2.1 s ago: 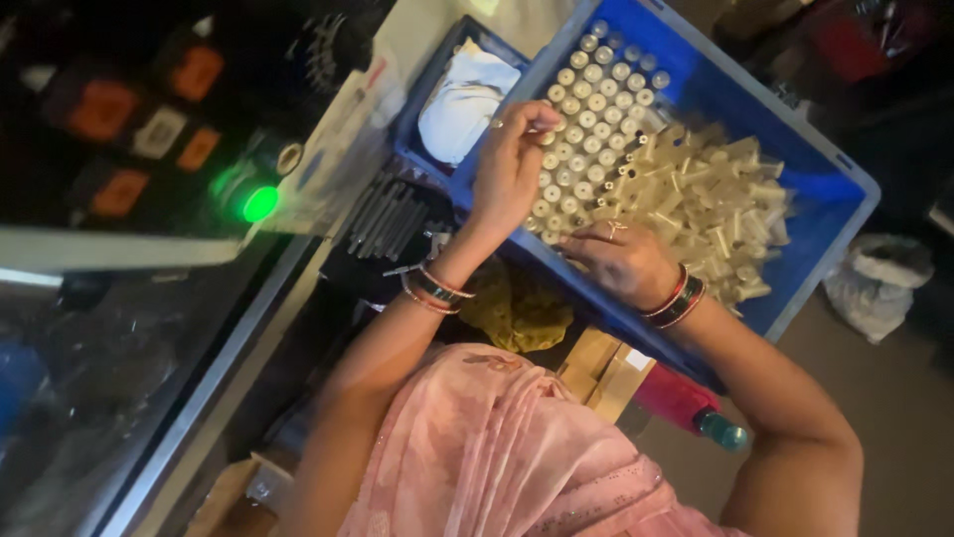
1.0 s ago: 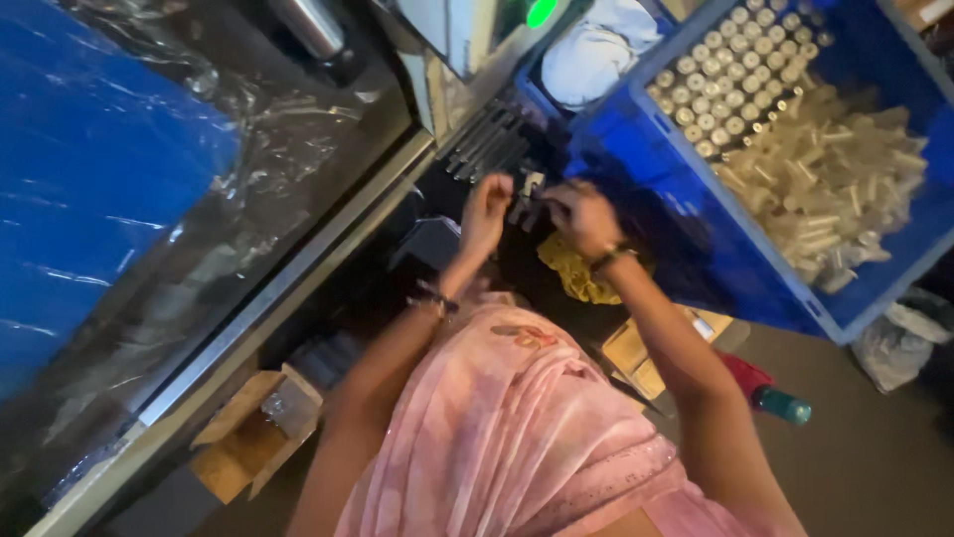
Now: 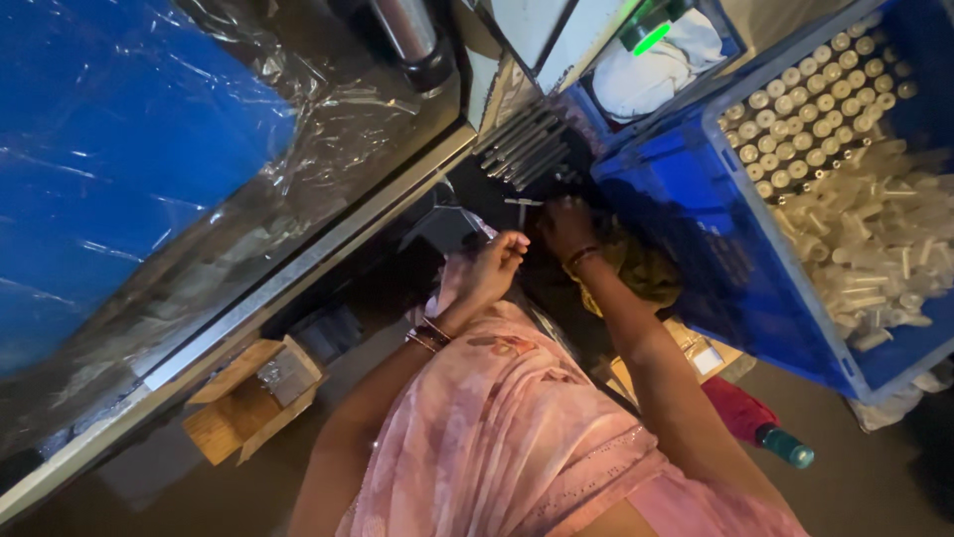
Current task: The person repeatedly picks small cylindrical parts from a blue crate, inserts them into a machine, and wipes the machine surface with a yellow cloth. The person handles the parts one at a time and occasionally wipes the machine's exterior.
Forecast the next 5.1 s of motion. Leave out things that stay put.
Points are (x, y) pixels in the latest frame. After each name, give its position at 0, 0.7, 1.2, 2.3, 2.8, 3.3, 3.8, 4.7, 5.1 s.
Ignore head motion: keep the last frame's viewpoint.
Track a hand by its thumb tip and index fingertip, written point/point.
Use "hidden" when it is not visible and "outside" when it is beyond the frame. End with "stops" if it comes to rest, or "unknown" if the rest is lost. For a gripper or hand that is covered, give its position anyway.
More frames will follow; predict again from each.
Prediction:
yellow cloth: (638, 279) (638, 279) (638, 279) (615, 274) (639, 281) (639, 281) (639, 281) (639, 281) (620, 278)
small metal block: (563, 194) hidden hidden (566, 220) stops
left hand: (521, 256)/(524, 242) (508, 255)/(511, 241) (488, 266)/(493, 254) (500, 238)/(504, 248) (521, 239)/(539, 236) (361, 306)/(359, 297) (238, 433)/(238, 410) (441, 282)/(463, 268) (513, 250)/(540, 244)
right hand: (534, 220)/(542, 207) (557, 163)/(563, 143) (540, 164)/(545, 151) (620, 257)/(623, 248) (566, 261)/(564, 251) (368, 272)/(346, 279) (212, 409)/(227, 416) (536, 269)/(522, 254) (604, 279)/(621, 259)

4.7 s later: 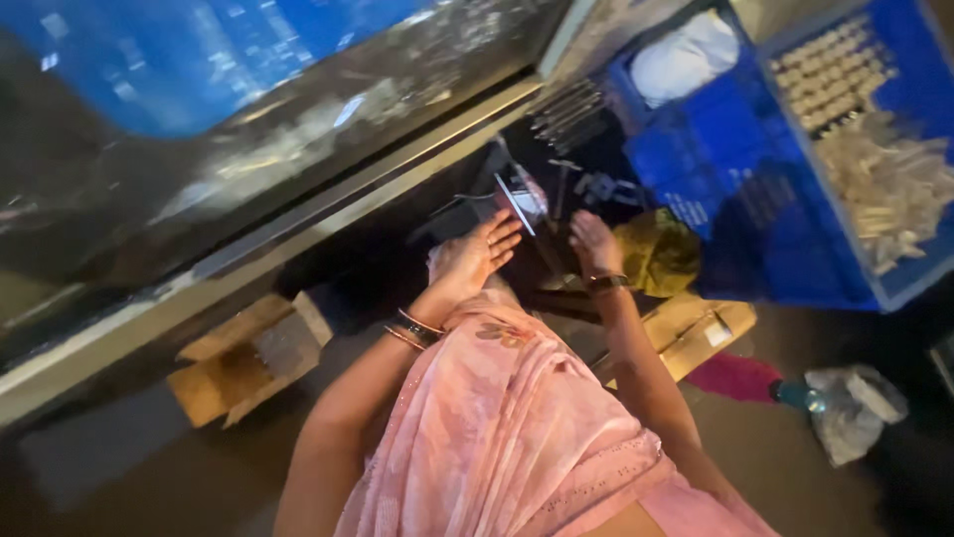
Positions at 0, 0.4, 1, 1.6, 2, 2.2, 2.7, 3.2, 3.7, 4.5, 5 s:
yellow cloth: (657, 251) (644, 248) (620, 205) (649, 196) (613, 159) (585, 185) (627, 169) (627, 202) (619, 211) (598, 205) (655, 216)
left hand: (492, 218)/(508, 214) (558, 200)/(580, 201) (623, 196)/(648, 218) (609, 180)/(599, 167) (598, 150)/(595, 143) (578, 150)/(584, 157) (658, 218)/(660, 164) (613, 181)/(619, 184) (571, 152)/(601, 172) (582, 170)/(625, 207) (635, 195)/(657, 217)
right hand: (587, 206)/(571, 197) (637, 236)/(654, 220) (628, 211)/(640, 187) (691, 180)/(674, 155) (617, 182)/(594, 162) (621, 203)/(583, 191) (650, 176)/(636, 155) (586, 172)/(616, 146) (647, 167)/(656, 149) (605, 194)/(611, 169) (681, 183)/(676, 173)

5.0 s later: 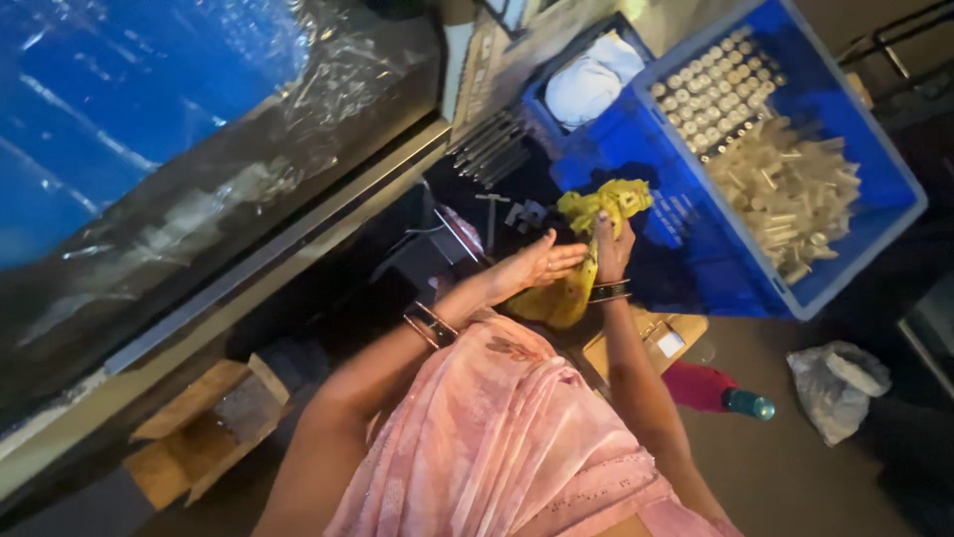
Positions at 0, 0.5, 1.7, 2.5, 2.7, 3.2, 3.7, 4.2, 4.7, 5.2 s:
yellow cloth: (590, 239) (576, 270) stops
small translucent plastic tube: hidden hidden hidden hidden hidden hidden (702, 175) (683, 181) hidden hidden
left hand: (549, 232)/(582, 247) (683, 222)/(711, 171) (695, 104)/(720, 86) (696, 107)/(723, 83) (695, 109)/(721, 86) (678, 178)/(724, 101) (680, 159)/(722, 99) (681, 152)/(724, 99) (693, 122)/(708, 110) (695, 119)/(709, 110)
right hand: (599, 211)/(596, 200) (714, 178)/(717, 167) (734, 174)/(714, 156) (687, 191)/(681, 181) (699, 193)/(682, 177) (719, 194)/(710, 173) (704, 184)/(700, 166) (687, 188)/(683, 180) (714, 182)/(701, 157) (715, 183)/(728, 172)

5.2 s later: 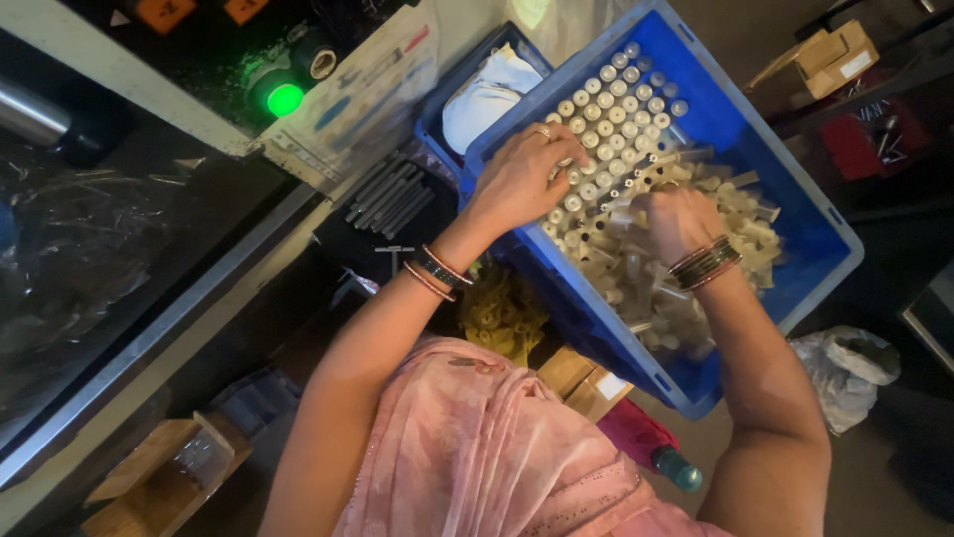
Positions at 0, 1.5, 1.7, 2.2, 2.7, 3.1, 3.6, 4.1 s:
right hand: (621, 228)/(638, 211) (636, 217)/(633, 191) (637, 203)/(627, 185) (635, 199)/(635, 192) (669, 185)/(674, 180) (653, 184)/(666, 179) (650, 203)/(654, 194) (641, 199)/(654, 192)

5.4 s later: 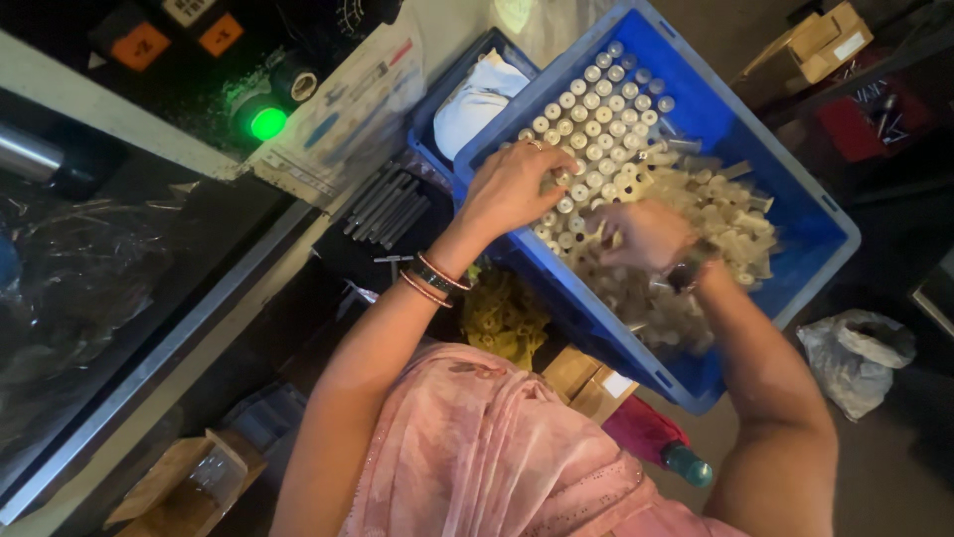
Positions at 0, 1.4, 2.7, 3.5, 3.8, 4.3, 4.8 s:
sliding machine door with blue window: (82, 298) (82, 298) outside outside outside stops
left hand: (563, 186)/(572, 167) (577, 167)/(586, 145) (69, 164)/(71, 160) outside outside outside outside
right hand: (604, 247)/(599, 222) (646, 148)/(642, 126) (425, 59)/(392, 65) (410, 50)/(396, 58) (433, 46)/(420, 63) (457, 57)/(445, 61) (403, 211)/(402, 203)

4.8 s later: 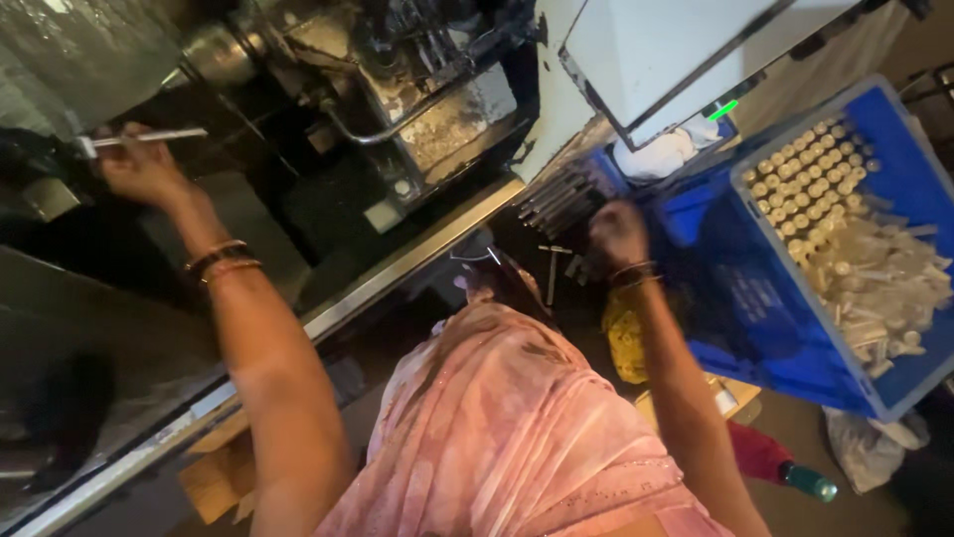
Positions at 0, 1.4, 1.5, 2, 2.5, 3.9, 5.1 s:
steel rod with cross clamp: (552, 273) (525, 184) (468, 189) (143, 124) (130, 111) (122, 109) (81, 140)
steel rod with cross clamp: (145, 139) (546, 251) stops
left hand: (118, 107)/(101, 103) (524, 220)/(528, 206) (481, 207)/(481, 195) (172, 83)/(155, 90) (144, 65)/(126, 79) (102, 56)/(103, 30) outside
right hand: (596, 209)/(599, 202) (552, 201)/(556, 182) (588, 176)/(592, 161) (759, 83)/(744, 84) (760, 80)/(743, 90) (759, 104)/(743, 100) (738, 85)/(729, 79)

